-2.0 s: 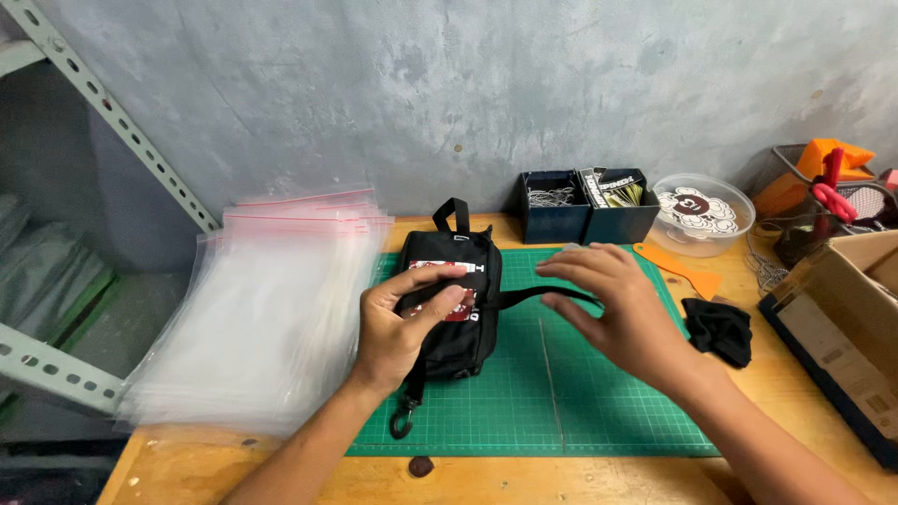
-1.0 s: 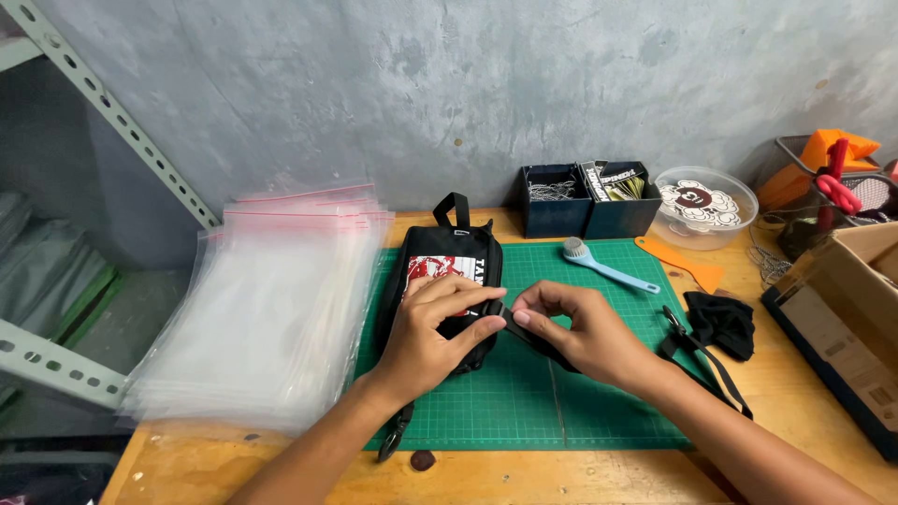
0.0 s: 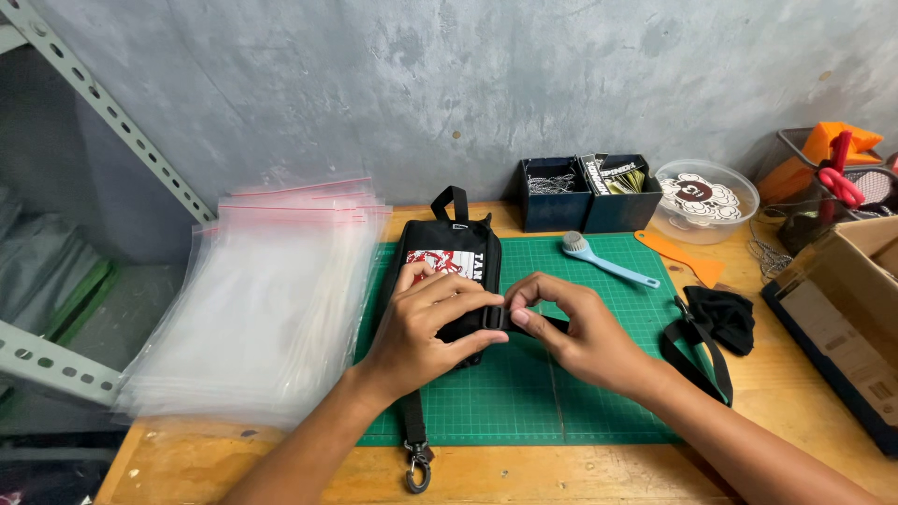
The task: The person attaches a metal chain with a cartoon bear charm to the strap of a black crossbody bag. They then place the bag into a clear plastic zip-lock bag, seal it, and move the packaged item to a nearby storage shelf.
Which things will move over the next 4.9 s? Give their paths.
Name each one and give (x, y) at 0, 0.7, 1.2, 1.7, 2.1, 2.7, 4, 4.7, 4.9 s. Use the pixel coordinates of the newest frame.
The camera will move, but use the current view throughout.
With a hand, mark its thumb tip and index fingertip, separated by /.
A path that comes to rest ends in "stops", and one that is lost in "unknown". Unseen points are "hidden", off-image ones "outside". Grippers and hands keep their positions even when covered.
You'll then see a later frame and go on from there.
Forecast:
black shoulder strap with clips: (544, 327) (536, 341) (541, 352) (547, 341) (539, 237) (522, 230) (476, 201) (468, 211) (482, 230)
left hand: (505, 333)/(500, 303) (504, 328)/(489, 306) (507, 322)/(498, 296) (502, 300)/(493, 279) (448, 257)/(433, 238) (368, 221)/(368, 222) (218, 197)/(247, 200) (251, 193)/(266, 206) (305, 200)/(302, 207)
right hand: (511, 312)/(514, 317) (512, 311)/(518, 321) (521, 304)/(521, 325) (541, 289)/(523, 307) (611, 217)/(584, 237) (608, 241)/(594, 223) (691, 213)/(688, 179) (662, 227)/(683, 267) (639, 252)/(656, 282)

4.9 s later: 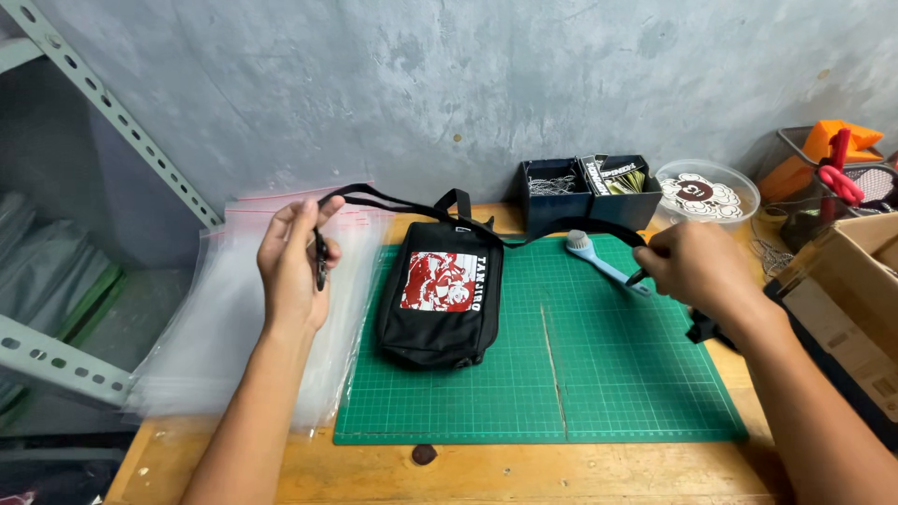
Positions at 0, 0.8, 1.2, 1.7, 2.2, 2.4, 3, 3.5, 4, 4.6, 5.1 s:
black shoulder strap with clips: (484, 231) (525, 242) (530, 245) (541, 258) (534, 253) (533, 254) (538, 253) (538, 260) (539, 273) (539, 274) (534, 263)
left hand: (311, 203)/(308, 210) (524, 335)/(512, 331) (525, 332)/(512, 338) (507, 311)/(499, 337) (494, 304)/(492, 334) (483, 331)/(487, 338) (454, 374)/(479, 358) (463, 363)/(472, 358) (475, 357)/(475, 358) stops
right hand: (641, 252)/(659, 282) (536, 303)/(551, 330) (526, 302)/(536, 338) (535, 298)/(550, 329) (509, 317)/(508, 301) (514, 321)/(516, 312) (520, 345)/(526, 336) (505, 363)/(493, 358) (498, 367)/(488, 359) (495, 365)/(504, 353) (519, 369)/(523, 357)

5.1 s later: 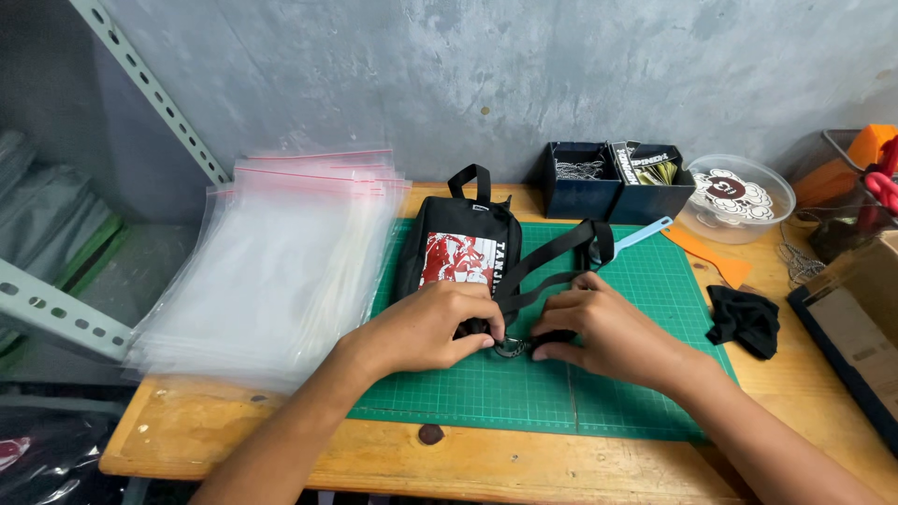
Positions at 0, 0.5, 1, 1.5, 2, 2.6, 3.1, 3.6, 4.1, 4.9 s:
black shoulder strap with clips: (560, 250) (567, 262) (561, 266) (553, 278) (569, 246) (574, 239) (577, 239) (609, 239) (618, 256) (610, 257)
left hand: (490, 343)/(493, 340) (488, 334)/(507, 327) (499, 311)/(502, 283) (512, 303)/(515, 267) (513, 304)/(513, 280) (504, 280)/(510, 288) (512, 291)/(515, 301) (503, 247)/(504, 236) (497, 208)/(486, 209) (498, 200)/(491, 210)
right hand: (533, 358)/(538, 345) (543, 345)/(557, 339) (540, 302)/(546, 295) (537, 299)/(536, 265) (530, 301)/(533, 278) (541, 288)/(539, 282) (529, 301)/(530, 287) (549, 260)/(545, 241) (528, 207)/(531, 204) (512, 214)/(522, 222)

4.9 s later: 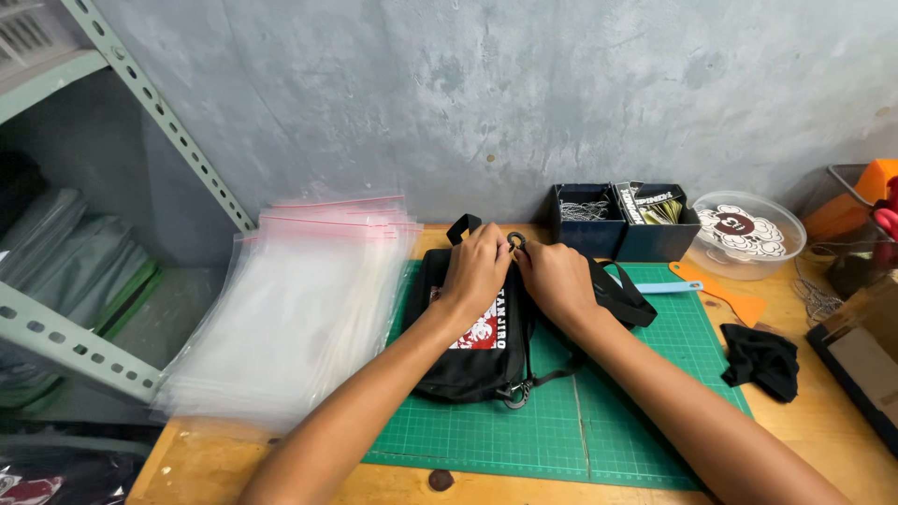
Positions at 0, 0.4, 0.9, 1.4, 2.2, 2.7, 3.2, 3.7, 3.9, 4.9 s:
black crossbody bag with red print: (469, 323) (469, 324) (469, 324) (459, 333) (460, 382) (441, 389) (450, 385) (450, 385) (450, 385) (464, 385)
black shoulder strap with clips: (619, 296) (618, 299) (618, 301) (585, 321) (612, 252) (643, 249) (612, 226) (619, 221) (607, 205) (603, 186)
left hand: (505, 243)/(498, 252) (506, 249)/(502, 256) (506, 246)/(501, 251) (493, 247)/(490, 249) (536, 274)/(517, 204) (459, 233)/(470, 246) (435, 243)/(454, 247) (433, 241)/(451, 243) (432, 237)/(450, 233) (491, 375)/(482, 328)
right hand: (520, 255)/(530, 262) (521, 252)/(533, 269) (517, 259)/(525, 275) (546, 259)/(545, 254) (595, 199)/(581, 182) (620, 244)/(611, 226) (627, 226)/(619, 233) (631, 205)/(611, 225) (630, 210)/(604, 204) (642, 189)/(630, 171)

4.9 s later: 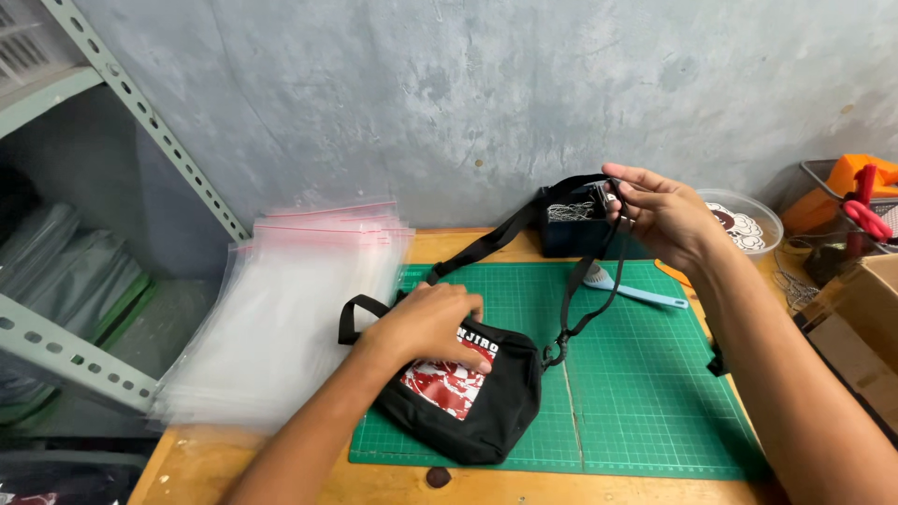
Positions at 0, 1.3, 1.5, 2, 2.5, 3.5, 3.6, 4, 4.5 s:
black crossbody bag with red print: (455, 382) (501, 413) (502, 414) (502, 414) (500, 407) (503, 402) stops
black shoulder strap with clips: (582, 185) (505, 253) (504, 267) (497, 302) (487, 310) (491, 305) stops
left hand: (481, 370)/(470, 326) (491, 297)/(486, 289) (471, 318)/(471, 304) (469, 328)/(454, 319) (460, 324)/(464, 294) (451, 317)/(453, 297) (449, 312)/(460, 290) (456, 319)/(455, 315) (455, 315)/(459, 287)
right hand: (619, 187)/(607, 170) (519, 205)/(512, 192) (523, 228)/(514, 215) (525, 295)/(521, 288) (522, 323)/(515, 309) (533, 313)/(539, 303) (533, 312)/(541, 304) (534, 310)/(534, 294) (535, 314)/(540, 300)

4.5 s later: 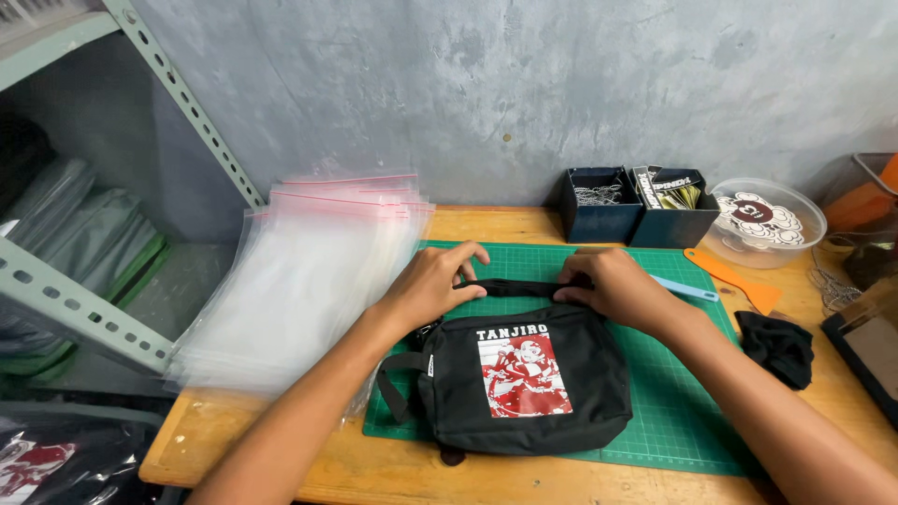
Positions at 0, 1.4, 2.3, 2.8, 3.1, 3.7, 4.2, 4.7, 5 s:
black crossbody bag with red print: (523, 380) (525, 375) (524, 372) (525, 374) (535, 363) stops
black shoulder strap with clips: (519, 288) (519, 284) (516, 285) (512, 285) (510, 288) (493, 289) (518, 284) (522, 278) (509, 281)
left hand: (478, 296)/(484, 267) (477, 291)/(482, 280) (470, 298)/(458, 292) (472, 290)/(465, 282) (469, 297)/(463, 285) (475, 294)/(473, 292) (475, 285)/(470, 284) (474, 277)/(470, 280) (482, 278)/(480, 278)
right hand: (560, 299)/(567, 285) (553, 296)/(558, 282) (565, 287)/(572, 280) (548, 306)/(552, 285) (554, 301)/(555, 292) (512, 297)/(517, 288) (559, 297)/(560, 286) (566, 287)/(567, 279) (530, 289)/(527, 277)

